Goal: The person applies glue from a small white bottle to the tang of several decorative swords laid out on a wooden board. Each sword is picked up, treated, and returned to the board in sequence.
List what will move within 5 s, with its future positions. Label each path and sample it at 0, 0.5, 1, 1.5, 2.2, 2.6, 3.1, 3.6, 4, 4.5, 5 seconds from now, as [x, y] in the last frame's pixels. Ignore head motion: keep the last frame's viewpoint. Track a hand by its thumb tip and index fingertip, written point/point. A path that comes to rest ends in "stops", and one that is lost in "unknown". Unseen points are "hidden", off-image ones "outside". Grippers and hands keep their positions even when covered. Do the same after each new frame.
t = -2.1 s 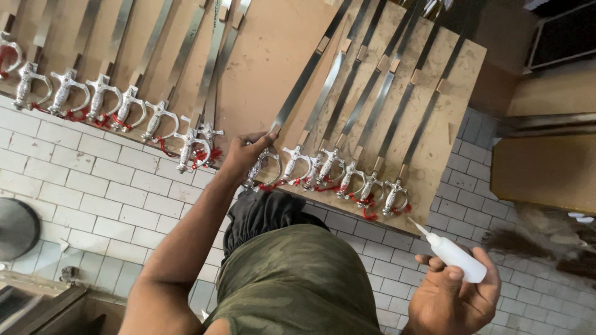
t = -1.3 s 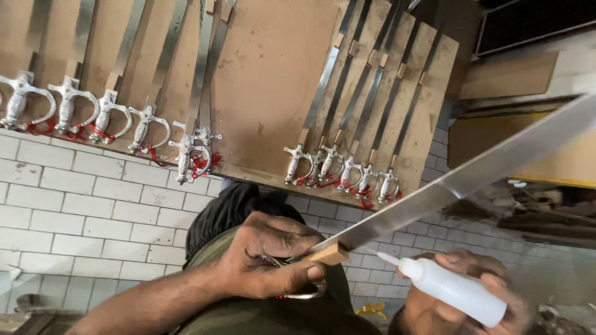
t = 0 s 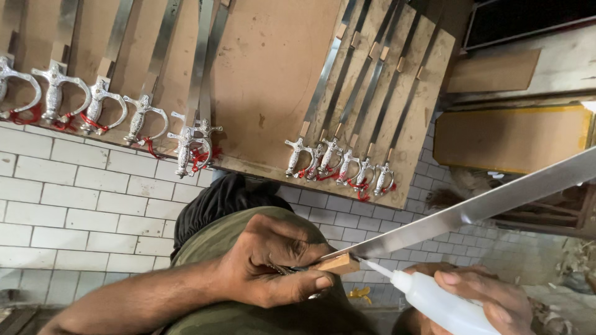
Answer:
small white glue bottle: [445, 305] [462, 268] [435, 235] [426, 227] [425, 231] [422, 225] [407, 210] [399, 235] [426, 266] [423, 268] [476, 243]
silver-hilted sword with red tassel: [521, 191] [525, 168] [427, 85] [299, 55] stops
silver-hilted sword with red tassel: [201, 47] [201, 47] [201, 47] [201, 47] [201, 47] [204, 25] [213, 28] [391, 121] [475, 169] [483, 178] [488, 132]
left hand: [324, 286]/[326, 276] [330, 277]/[338, 258] [320, 205]/[320, 214] [297, 114]/[296, 126] [227, 102]/[207, 85] [212, 112]/[199, 100] [210, 132]/[212, 110] [253, 255]/[271, 231] [293, 295]/[314, 270] [301, 288]/[313, 269] [332, 265]/[352, 238]
right hand: [478, 285]/[434, 270] [474, 287]/[495, 260] [446, 255]/[454, 230] [436, 240]/[438, 221] [435, 242]/[434, 230] [431, 239]/[433, 225] [418, 223]/[420, 204] [417, 260]/[422, 205] [429, 287]/[464, 236] [424, 280]/[473, 240] [490, 274]/[514, 214]

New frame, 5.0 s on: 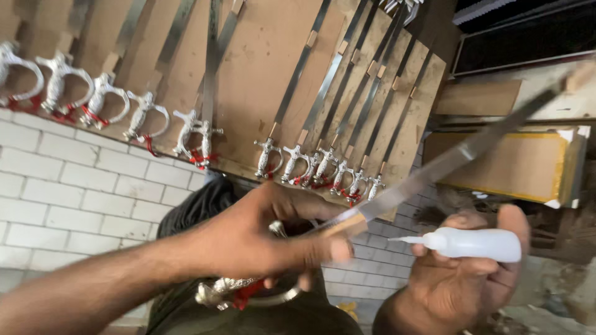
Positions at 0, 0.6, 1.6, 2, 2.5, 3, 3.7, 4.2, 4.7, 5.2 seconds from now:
small white glue bottle: [471, 244] [420, 243] [443, 246] [437, 268] [425, 188] [371, 188] [530, 303] [527, 304] [539, 299] [495, 284]
silver-hilted sword with red tassel: [484, 141] [450, 129] [502, 137] [524, 136] [424, 155] [334, 158] [335, 245] [360, 261] [338, 254] [355, 247]
left hand: [340, 256]/[357, 234] [332, 204]/[346, 217] [340, 237]/[341, 244] [338, 247]/[350, 244] [257, 250]/[273, 224] [318, 172]/[318, 176] [342, 262]/[344, 244] [355, 296]/[332, 258] [353, 280]/[310, 261] [373, 280]/[326, 272]
right hand: [484, 272]/[505, 218] [427, 260]/[449, 217] [444, 266]/[476, 234] [439, 284]/[481, 260] [439, 208]/[431, 177] [381, 201]/[378, 173] [533, 315]/[545, 292] [522, 307]/[545, 296] [546, 314]/[560, 286] [496, 291]/[514, 272]

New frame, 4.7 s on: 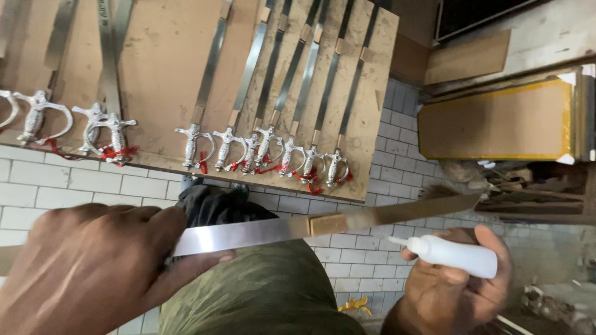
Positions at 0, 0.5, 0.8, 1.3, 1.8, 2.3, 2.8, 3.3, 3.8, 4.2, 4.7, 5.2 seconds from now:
small white glue bottle: [453, 256] [394, 244] [399, 240] [412, 218] [399, 215] [377, 191] [361, 211] [343, 200] [322, 188] [409, 267] [386, 278] [401, 260]
silver-hilted sword with red tassel: [233, 235] [249, 224] [250, 224] [242, 220] [225, 214] [150, 66] [177, 42] stops
silver-hilted sword with red tassel: [108, 47] [108, 47] [108, 47] [108, 47] [108, 47] [108, 47] [95, 6] [91, 17] [100, 70] [137, 211] [185, 245] [178, 235]
left hand: [201, 259]/[155, 244] [215, 256]/[162, 254] [214, 257]/[163, 248] [202, 252]/[164, 222] [199, 235]/[160, 224] [150, 62]/[136, 55] [117, 10]/outside [68, 19]/[74, 18] [55, 47]/[74, 79] [171, 220]/[153, 209] [193, 264]/[200, 242] [213, 258]/[181, 252]
right hand: [456, 275]/[484, 236] [391, 253]/[421, 225] [396, 244]/[423, 223] [405, 228]/[437, 207] [390, 220]/[424, 203] [377, 201]/[393, 185] [361, 205]/[378, 213] [339, 201]/[367, 203] [323, 203]/[344, 184] [403, 293]/[447, 253] [383, 286]/[426, 259] [394, 267]/[438, 240]

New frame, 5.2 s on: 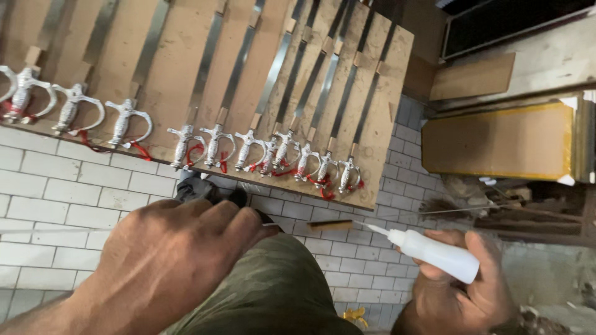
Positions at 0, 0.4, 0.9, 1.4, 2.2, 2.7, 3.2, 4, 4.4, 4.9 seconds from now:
small white glue bottle: [436, 255] [340, 220] [132, 169] outside [69, 115] [90, 98] outside [63, 75] [43, 81] [94, 115]
silver-hilted sword with red tassel: [214, 226] [134, 226] outside outside outside outside outside outside outside hidden
left hand: [266, 243]/[235, 236] [172, 204]/[142, 263] outside outside outside outside outside outside outside outside
right hand: [429, 262]/[472, 237] [339, 243]/[367, 195] [114, 188]/[163, 129] outside/[10, 78] [38, 131]/[108, 94] [66, 113]/[128, 50] outside/[16, 12] [46, 86]/[85, 26] [30, 85]/[62, 34] [69, 130]/[127, 67]

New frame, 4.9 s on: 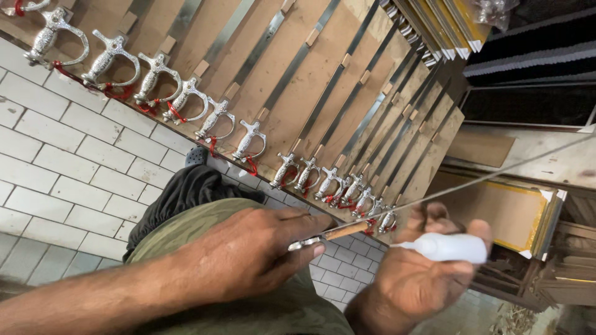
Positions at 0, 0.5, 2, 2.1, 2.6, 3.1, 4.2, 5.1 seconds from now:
small white glue bottle: [447, 248] [426, 257] [460, 286] [469, 289] [475, 297] [477, 274] [481, 289] [443, 235]
silver-hilted sword with red tassel: [503, 170] [497, 181] [488, 152] [493, 148] [520, 153] [384, 88] [345, 97] [345, 97]
silver-hilted sword with red tassel: [293, 65] [293, 65] [293, 65] [293, 65] [293, 65] [293, 65] [293, 65] [338, 74]
left hand: [317, 253]/[329, 222] [317, 267]/[332, 224] [331, 276]/[342, 275] [327, 276]/[337, 274] [335, 273]/[343, 272] [339, 159]/[336, 168] [289, 136]/[272, 117] [281, 150]/[282, 134]
right hand: [467, 270]/[476, 229] [432, 265]/[470, 235] [463, 307]/[499, 270] [477, 309]/[509, 272] [470, 311]/[513, 284] [488, 291]/[491, 272] [491, 301]/[489, 284] [459, 253]/[462, 228]

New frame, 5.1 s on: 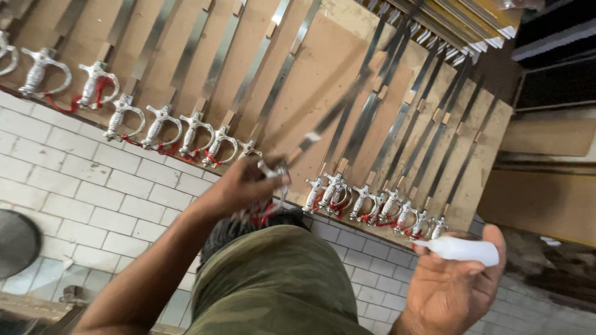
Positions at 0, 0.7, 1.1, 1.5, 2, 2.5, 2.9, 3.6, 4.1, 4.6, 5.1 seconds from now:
small white glue bottle: [462, 250] [383, 250] [419, 254] [426, 273] [420, 283] [413, 326] [422, 331] [393, 186] [392, 228] [435, 313] [421, 296]
silver-hilted sword with red tassel: [345, 100] [451, 174] [448, 180] [487, 134] [510, 151] [538, 192] [549, 172] [355, 174] [274, 148] [230, 208] [252, 218]
left hand: [289, 183]/[292, 166] [265, 258]/[308, 227] [259, 264]/[295, 231] [280, 256]/[315, 249] [280, 268]/[301, 277] [270, 289]/[292, 286] [272, 286]/[298, 278] [229, 220]/[247, 189] [274, 168]/[266, 165] [265, 218]/[248, 202] [268, 225]/[253, 209]
right hand: [479, 269]/[485, 241] [386, 261]/[426, 227] [421, 257]/[472, 232] [432, 303]/[470, 257] [419, 302]/[469, 274] outside/[481, 330] outside [413, 200]/[396, 169] [403, 248]/[403, 215] [433, 327]/[471, 310] [418, 303]/[456, 294]

